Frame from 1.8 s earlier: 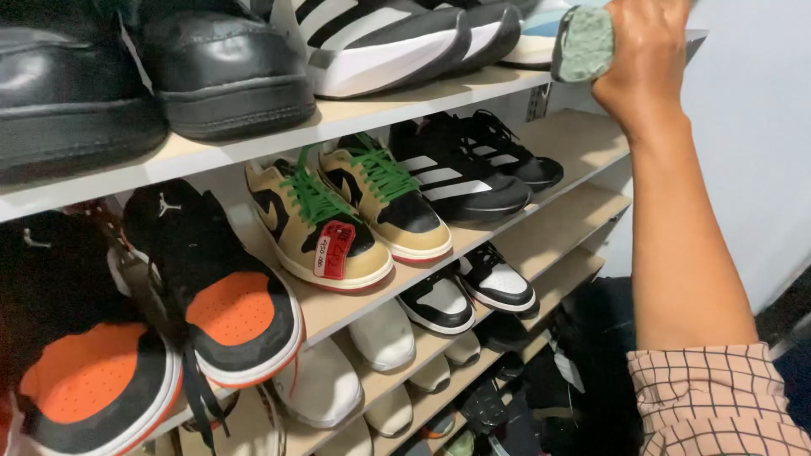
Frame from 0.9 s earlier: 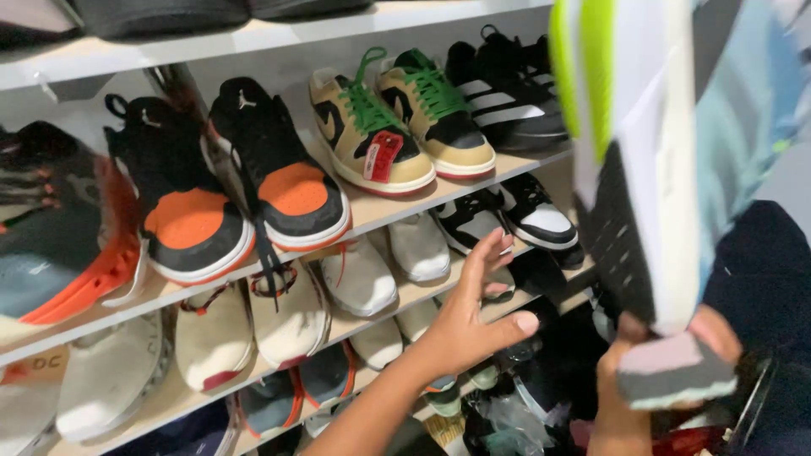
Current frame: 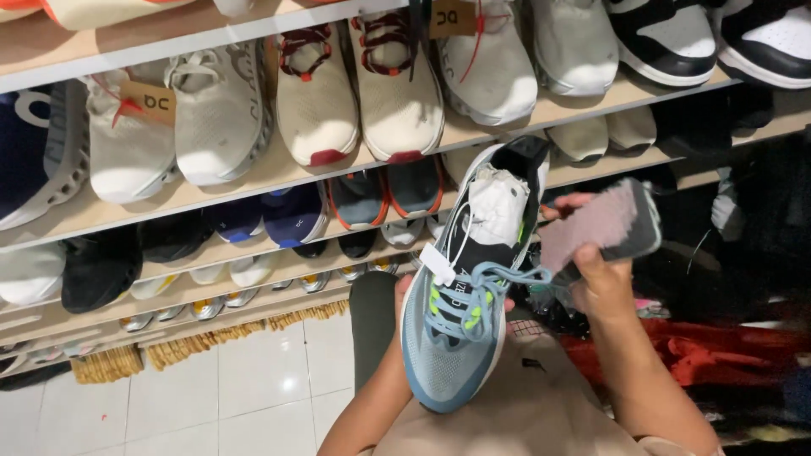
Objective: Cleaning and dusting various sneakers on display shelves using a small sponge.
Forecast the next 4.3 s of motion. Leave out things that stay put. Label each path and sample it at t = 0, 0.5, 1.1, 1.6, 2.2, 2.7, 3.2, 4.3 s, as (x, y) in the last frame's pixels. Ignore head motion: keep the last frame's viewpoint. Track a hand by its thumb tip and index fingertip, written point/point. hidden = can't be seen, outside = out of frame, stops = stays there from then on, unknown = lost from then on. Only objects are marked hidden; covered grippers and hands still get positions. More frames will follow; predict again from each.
light blue running shoe with white sole: (469, 272) (459, 282) (479, 280) (464, 238) (454, 240) (453, 232) (463, 225) (463, 232)
small green and pink sponge: (601, 225) (563, 211) (571, 200) (548, 204) (497, 213) (479, 199) (463, 231) (527, 168)
left hand: (413, 269)/(490, 261) (413, 271)/(485, 287) (409, 273)/(458, 269) (394, 281)/(423, 272) stops
right hand: (583, 253)/(576, 201) (557, 224)/(536, 184) (560, 219)/(526, 194) (527, 201)/(530, 188) (497, 220)/(500, 188) (473, 236)/(469, 197) (462, 244)/(462, 229) (523, 202)/(503, 177)

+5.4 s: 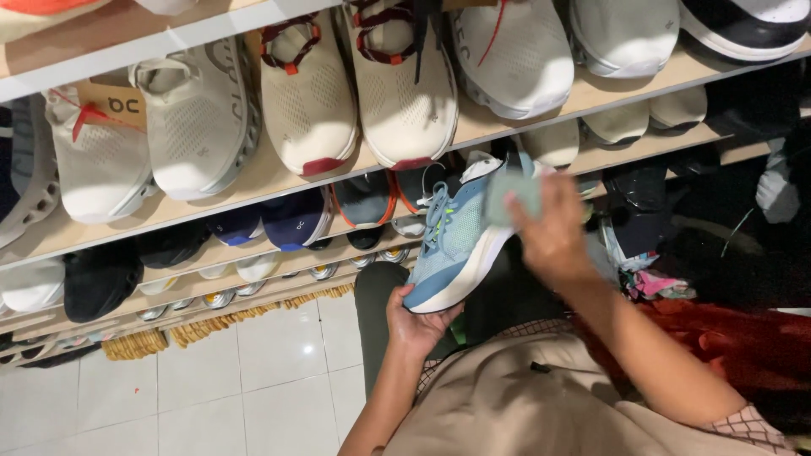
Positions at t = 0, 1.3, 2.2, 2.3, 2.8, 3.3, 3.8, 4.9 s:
light blue running shoe with white sole: (466, 231) (486, 276) (508, 267) (481, 276) (498, 273) (486, 282) (460, 297) (444, 301)
small green and pink sponge: (513, 199) (528, 259) (453, 295) (497, 250) (555, 269) (562, 255) (536, 209) (481, 218)
left hand: (409, 284)/(436, 270) (456, 317)/(442, 277) (445, 315)/(431, 282) (444, 319)/(429, 285) (476, 329)/(450, 270) (479, 316)/(469, 267) (445, 333)/(436, 297) (425, 337)/(425, 302)
right hand: (518, 232)/(499, 211) (535, 286)/(525, 262) (486, 292)/(465, 280) (511, 265)/(498, 252) (552, 267)/(545, 267) (568, 269)/(563, 242) (539, 235)/(516, 212) (502, 241)/(473, 220)

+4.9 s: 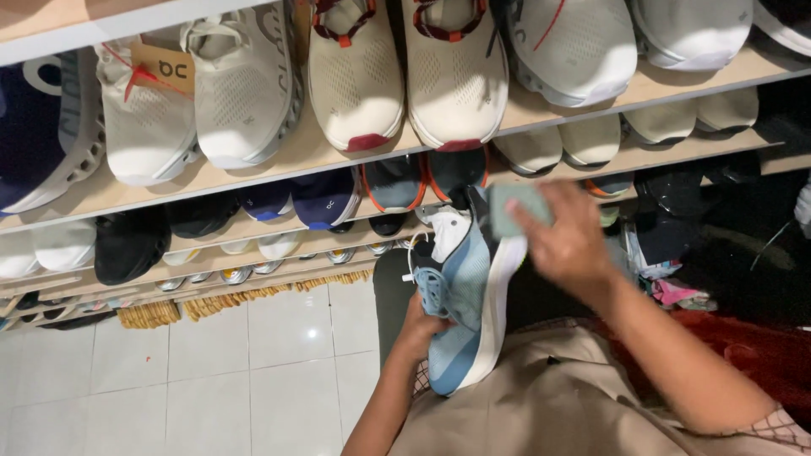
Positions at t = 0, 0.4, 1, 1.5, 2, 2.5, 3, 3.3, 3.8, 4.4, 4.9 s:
light blue running shoe with white sole: (466, 291) (445, 264) (446, 287) (449, 287) (443, 292) (444, 289) (462, 274) (475, 281) (470, 296) (461, 300) (474, 305)
small green and pink sponge: (517, 209) (469, 346) (511, 239) (501, 230) (511, 216) (505, 217) (478, 281) (469, 304) (525, 205) (492, 250) (498, 214)
left hand: (445, 325)/(447, 291) (408, 279)/(454, 253) (411, 274)/(463, 254) (396, 287)/(436, 273) (396, 293)/(431, 280) (415, 283)/(446, 273) (432, 298)/(439, 273) (438, 306)/(450, 291) (437, 321)/(446, 296) (439, 324)/(446, 291) (432, 331)/(442, 317)
right hand: (536, 234)/(511, 209) (488, 328)/(467, 329) (510, 264)/(489, 253) (515, 242)/(493, 229) (520, 233)/(493, 220) (523, 233)/(500, 215) (503, 290)/(475, 275) (496, 302)/(468, 290) (535, 238)/(510, 216) (512, 265)/(487, 250) (530, 232)/(498, 209)

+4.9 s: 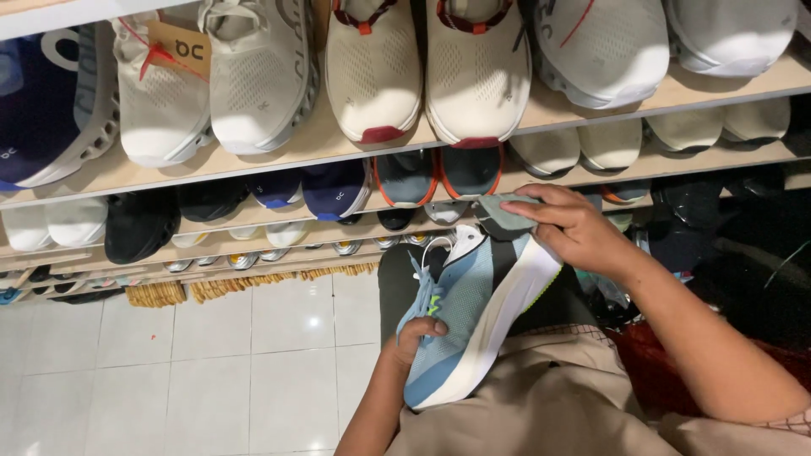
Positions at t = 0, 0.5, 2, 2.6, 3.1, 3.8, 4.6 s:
light blue running shoe with white sole: (475, 304) (445, 277) (444, 275) (452, 238) (462, 257) (476, 283) (480, 286)
small green and pink sponge: (507, 213) hidden (499, 192) (447, 347) (493, 279) (547, 251) (592, 200)
left hand: (432, 328)/(442, 314) (412, 303)/(451, 287) (406, 281)/(448, 260) (424, 265)/(452, 253) (426, 266)/(476, 256) (440, 287)/(475, 269) (437, 291)/(476, 268)
right hand: (537, 233)/(507, 208) (509, 286)/(493, 274) (506, 238)/(501, 198) (465, 353)/(441, 347) (491, 298)/(484, 297) (545, 262)/(539, 250) (580, 229)/(588, 204)

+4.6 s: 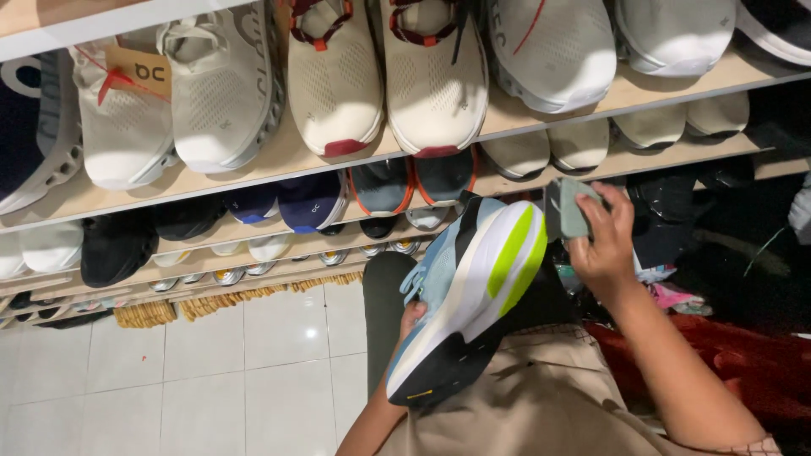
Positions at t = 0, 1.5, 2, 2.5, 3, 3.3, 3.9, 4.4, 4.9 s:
light blue running shoe with white sole: (469, 298) (484, 308) (517, 297) (515, 304) (523, 300) (526, 304) (513, 278) (505, 288) (509, 295)
small green and pink sponge: (572, 208) (541, 238) (591, 228) (610, 241) (611, 241) (615, 254) (604, 230) (516, 266) (542, 232)
left hand: (426, 306)/(464, 279) (465, 329)/(469, 297) (521, 327)/(507, 271) (461, 298)/(479, 301) (479, 314)/(488, 286) (482, 313)/(490, 296) (481, 308)/(482, 267) (482, 316)/(488, 276) (480, 322)/(486, 279)
right hand: (562, 237)/(567, 213) (555, 256)/(537, 233) (583, 245)/(589, 214) (594, 265)/(603, 240) (591, 259)/(602, 242) (597, 273)/(604, 257) (593, 250)/(600, 230) (547, 278)/(530, 248) (556, 256)/(540, 228)

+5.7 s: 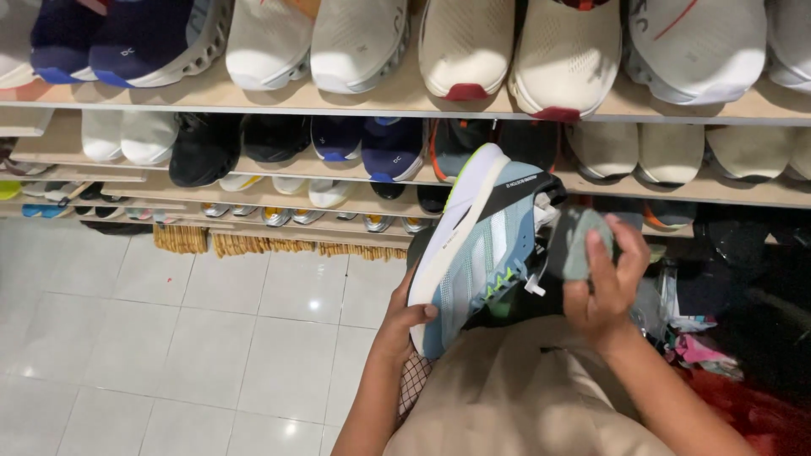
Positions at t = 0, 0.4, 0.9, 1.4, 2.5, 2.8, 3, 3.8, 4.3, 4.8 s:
light blue running shoe with white sole: (479, 247) (470, 257) (477, 262) (449, 255) (503, 265) (521, 280) (519, 279) (448, 265) (452, 267) (445, 275)
small green and pink sponge: (580, 244) (508, 209) (550, 177) (483, 327) (527, 229) (564, 178) (621, 230) (526, 255) (466, 280) (489, 161)
left hand: (430, 311)/(436, 259) (439, 324)/(430, 252) (416, 325)/(436, 275) (395, 287)/(442, 266) (477, 322)/(466, 260) (473, 335)/(479, 270) (447, 323)/(482, 289) (442, 287)/(450, 257) (419, 270)/(455, 243) (416, 276)/(443, 252)
right hand: (564, 274)/(566, 244) (516, 243)/(488, 207) (561, 196)/(542, 164) (493, 314)/(486, 296) (528, 270)/(505, 233) (583, 211)/(561, 170) (580, 213)/(559, 204) (533, 278)/(532, 237) (487, 268)/(458, 264) (502, 194)/(472, 161)

